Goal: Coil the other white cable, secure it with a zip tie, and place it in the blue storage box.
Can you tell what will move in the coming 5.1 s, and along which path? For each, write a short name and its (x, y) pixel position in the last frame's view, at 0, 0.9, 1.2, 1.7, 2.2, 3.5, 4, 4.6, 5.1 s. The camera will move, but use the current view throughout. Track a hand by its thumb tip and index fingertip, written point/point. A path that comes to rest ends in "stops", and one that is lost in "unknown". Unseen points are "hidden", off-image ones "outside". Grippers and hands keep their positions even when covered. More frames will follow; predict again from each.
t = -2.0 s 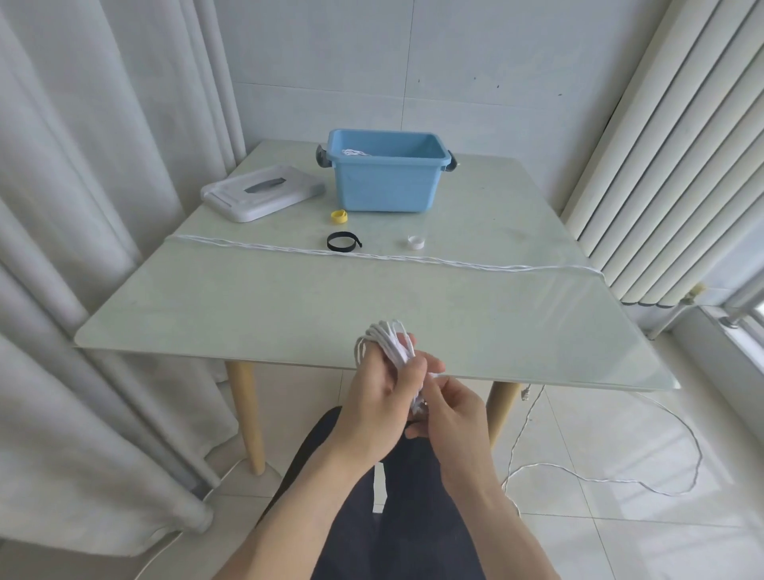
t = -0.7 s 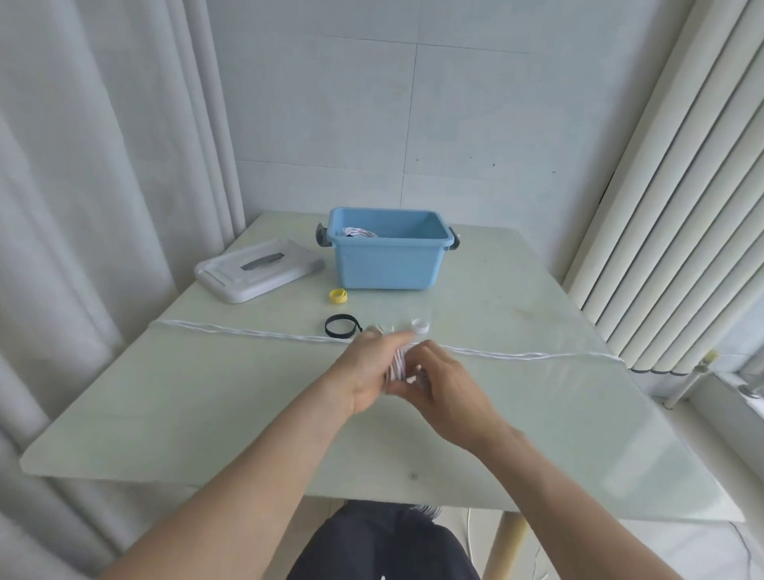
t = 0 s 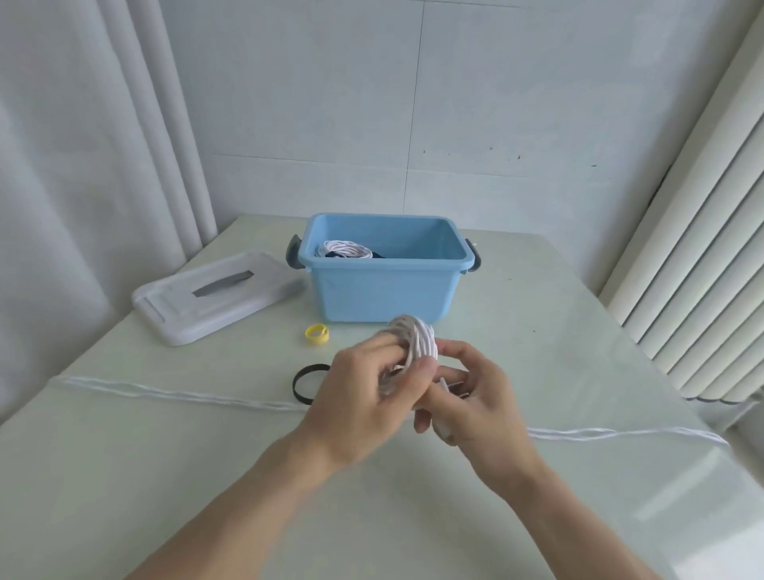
white power cable: (413, 347) (365, 348) (329, 330) (347, 346) (405, 416) (426, 405) (378, 358) (373, 354) (406, 352)
white strap tie: (427, 383) (427, 383) (427, 383) (427, 383) hidden hidden hidden (447, 346) hidden
left hand: (429, 351)/(428, 383) (366, 312)/(375, 349) (328, 302)/(331, 331) (356, 316)/(359, 337) (417, 355)/(419, 421) (437, 376)/(418, 404) (360, 320)/(357, 363) (350, 322)/(355, 365) (389, 346)/(393, 381)
right hand: (407, 386)/(414, 354) (387, 397)/(381, 368) (420, 369)/(422, 376) (337, 469)/(340, 425) (409, 369)/(413, 376) (445, 338)/(436, 384) (465, 370)/(441, 353) (441, 357)/(452, 356) (403, 371)/(394, 392)

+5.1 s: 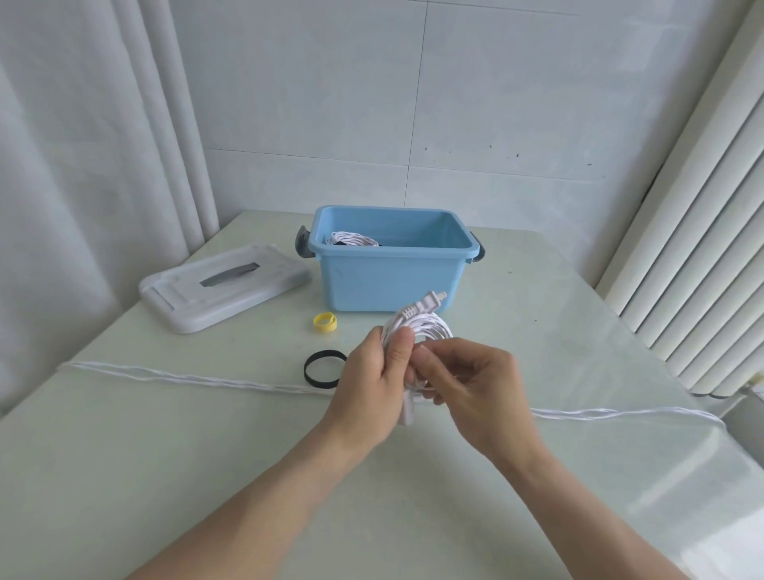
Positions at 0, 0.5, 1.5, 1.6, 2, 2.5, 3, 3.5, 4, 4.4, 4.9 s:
white power cable: (420, 332) (424, 339) (432, 347) (434, 349) (437, 358) (435, 352) (431, 363) (416, 362) (438, 384) (419, 384) (429, 398)
white strap tie: hidden hidden (438, 388) hidden hidden hidden hidden (435, 363) (451, 356) (445, 347) (438, 336)
left hand: (404, 326)/(407, 361) (421, 340)/(411, 362) (426, 362)/(426, 334) (431, 366)/(420, 320) (430, 350)/(423, 321) (431, 355)/(436, 323) (425, 352)/(436, 325) (425, 363)/(437, 325) (433, 360)/(446, 335) (423, 342)/(422, 330) (428, 355)/(436, 342)
right hand: (418, 350)/(409, 370) (425, 351)/(417, 365) (427, 371)/(419, 373) (430, 373)/(424, 370) (427, 359)/(423, 359) (433, 348)/(427, 347) (429, 364)/(429, 379) (434, 370)/(430, 380) (460, 334)/(463, 372) (438, 337)/(428, 350) (437, 344)/(433, 342)

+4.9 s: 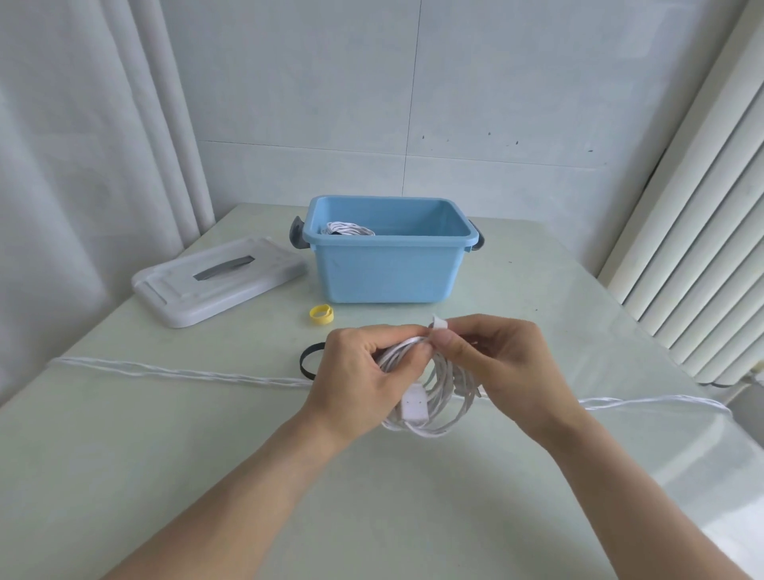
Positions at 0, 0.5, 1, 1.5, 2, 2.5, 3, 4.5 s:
white power cable: (427, 389) (431, 395) (426, 402) (430, 405) (446, 402) (458, 388) (428, 360) (397, 160)
white strap tie: (437, 325) (440, 334) (431, 358) (433, 362) (440, 361) hidden hidden hidden
left hand: (427, 345)/(435, 332) (435, 352)/(437, 340) (428, 372)/(427, 359) (435, 372)/(421, 361) (446, 367)/(451, 340) (437, 367)/(426, 352) (417, 331)/(407, 318) (399, 184)/(390, 195)
right hand: (435, 333)/(432, 331) (438, 338)/(439, 341) (440, 336)/(445, 349) (431, 338)/(430, 370) (436, 360)/(438, 374) (443, 348)/(429, 356) (442, 330)/(442, 318) (483, 317)/(477, 305)

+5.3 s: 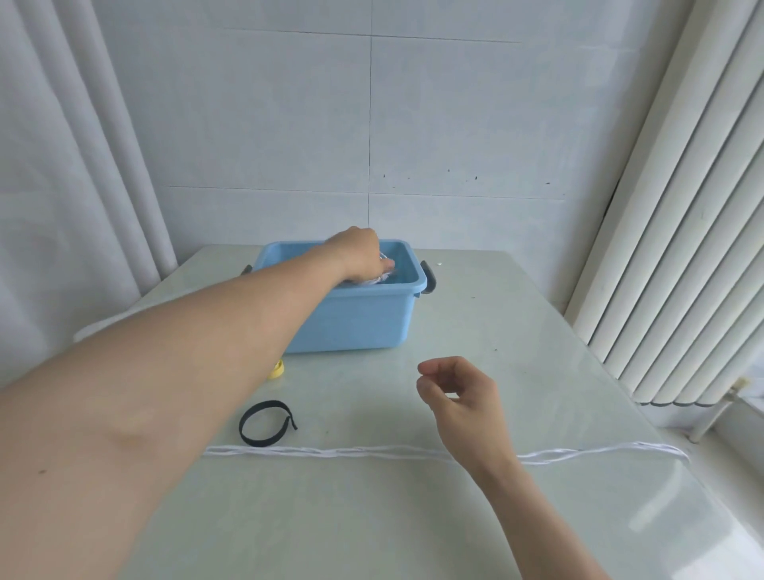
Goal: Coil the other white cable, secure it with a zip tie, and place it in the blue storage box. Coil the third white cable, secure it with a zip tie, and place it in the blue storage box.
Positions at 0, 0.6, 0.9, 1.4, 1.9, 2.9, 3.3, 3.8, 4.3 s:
white power cable: (370, 454) (370, 454) (370, 454) (340, 457) (331, 479) outside outside outside outside
left hand: (385, 262)/(366, 270) (383, 288)/(364, 295) (365, 242)/(370, 254) (326, 463)/(336, 455) (302, 504)/(302, 490) outside outside outside outside
right hand: (426, 380)/(418, 371) (429, 385)/(421, 375) (414, 395)/(408, 388) (346, 454)/(352, 459) (353, 478)/(363, 471) outside outside outside outside

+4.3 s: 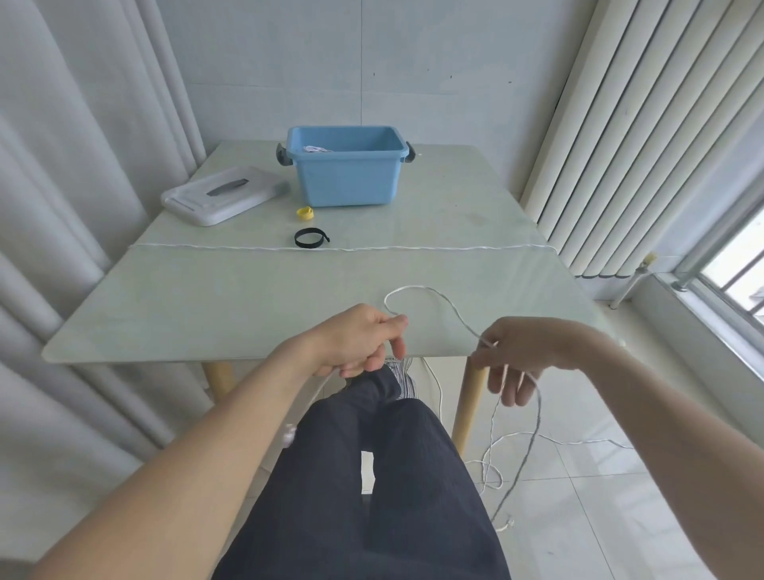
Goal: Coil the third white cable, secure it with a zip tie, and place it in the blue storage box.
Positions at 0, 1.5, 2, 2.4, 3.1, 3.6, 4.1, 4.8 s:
white power cable: (430, 289) (348, 356) (350, 341) (350, 426) (363, 422) (383, 423) (361, 386) (329, 389)
left hand: (406, 315)/(398, 356) (266, 329)/(257, 365) (278, 313)/(298, 295) (346, 345)/(360, 342) (403, 369)/(374, 412) (392, 355)/(394, 398) (337, 374)/(332, 372) (309, 367)/(284, 365)
right hand: (478, 359)/(491, 375) (419, 374)/(429, 395) (417, 369)/(412, 379) (381, 425)/(377, 440) (383, 393)/(374, 394) (391, 353)/(395, 400) (408, 390)/(406, 414) (412, 451)/(412, 448)

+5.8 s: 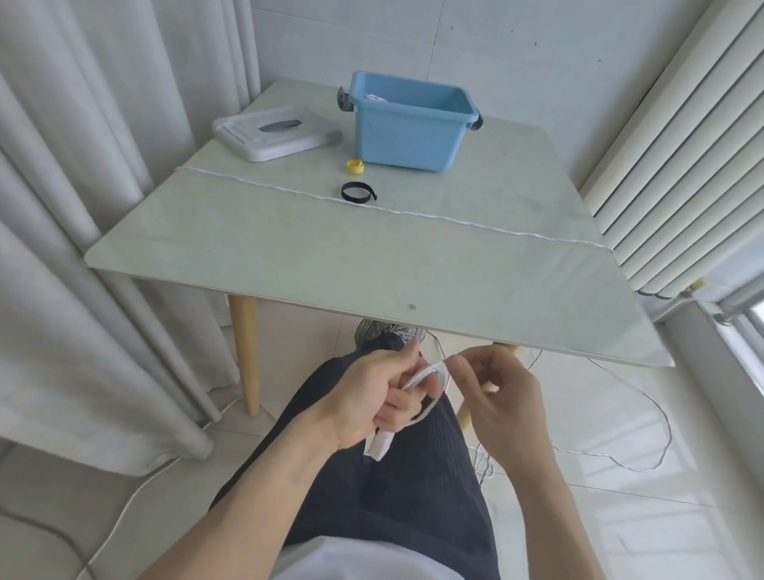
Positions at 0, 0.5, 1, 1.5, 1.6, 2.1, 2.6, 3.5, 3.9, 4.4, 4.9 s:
white power cable: (418, 385) (429, 399) (363, 340) (400, 390) (408, 395) (406, 413) (344, 384) (321, 392) (374, 402) (359, 365) (358, 377)
left hand: (427, 345)/(433, 391) (424, 346)/(416, 371) (342, 302)/(353, 295) (413, 369)/(415, 369) (422, 374)/(429, 388) (413, 371)/(397, 398) (297, 331)/(309, 341) (283, 364)/(283, 366) (381, 380)/(390, 398) (322, 338)/(334, 353) (364, 363)/(372, 357)
right hand: (456, 357)/(451, 364) (448, 349)/(445, 395) (414, 442)/(415, 454) (415, 406)/(422, 417) (430, 384)/(435, 398) (428, 374)/(439, 390) (428, 430)/(425, 446) (408, 479)/(418, 497) (430, 374)/(431, 400) (421, 401)/(418, 420) (397, 436)/(395, 448)

